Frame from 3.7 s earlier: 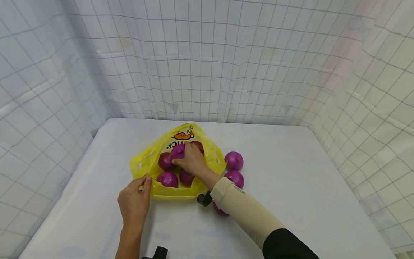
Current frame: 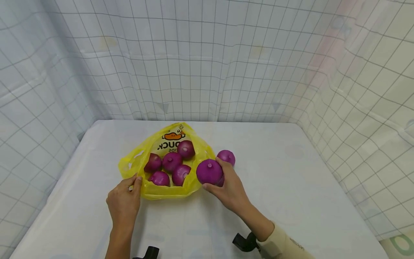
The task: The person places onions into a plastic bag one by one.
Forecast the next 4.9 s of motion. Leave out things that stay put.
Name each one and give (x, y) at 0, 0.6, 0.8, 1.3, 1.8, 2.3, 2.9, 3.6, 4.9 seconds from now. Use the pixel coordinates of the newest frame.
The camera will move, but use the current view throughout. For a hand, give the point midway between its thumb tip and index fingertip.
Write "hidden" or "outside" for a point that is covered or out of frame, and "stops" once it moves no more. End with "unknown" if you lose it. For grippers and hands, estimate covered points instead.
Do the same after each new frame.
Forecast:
purple onion: (210, 173) (183, 154) (172, 153) (165, 149) (166, 147) stops
right hand: (202, 172) (175, 153) (166, 151) (160, 147) (161, 145) (159, 147) (166, 144) (210, 151) (221, 177)

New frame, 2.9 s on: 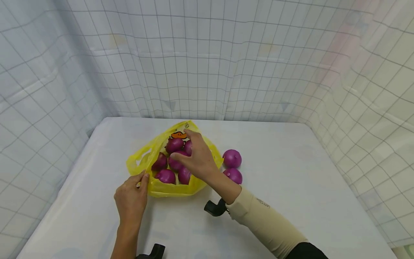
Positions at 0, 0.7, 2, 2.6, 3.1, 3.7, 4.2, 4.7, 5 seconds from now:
purple onion: (233, 177) (233, 177) (232, 178) (233, 171) (222, 158) (193, 151) (175, 151) (170, 150) (169, 151)
right hand: (172, 142) (217, 151) (226, 176) (227, 170) (216, 156) (188, 149) (169, 149) (164, 148) (163, 148)

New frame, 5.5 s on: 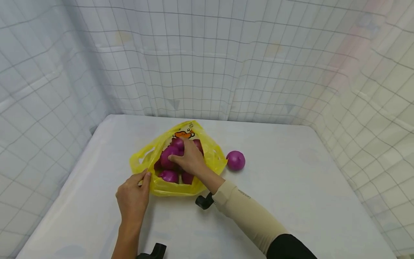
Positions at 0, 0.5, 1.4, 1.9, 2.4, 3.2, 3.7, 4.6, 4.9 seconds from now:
purple onion: (235, 160) (235, 160) (235, 160) (235, 160) (236, 159) (227, 142) (202, 139) (184, 152) (188, 152)
right hand: (169, 146) (184, 142) (233, 150) (233, 156) (230, 157) (219, 140) (194, 137) (178, 149) (181, 150)

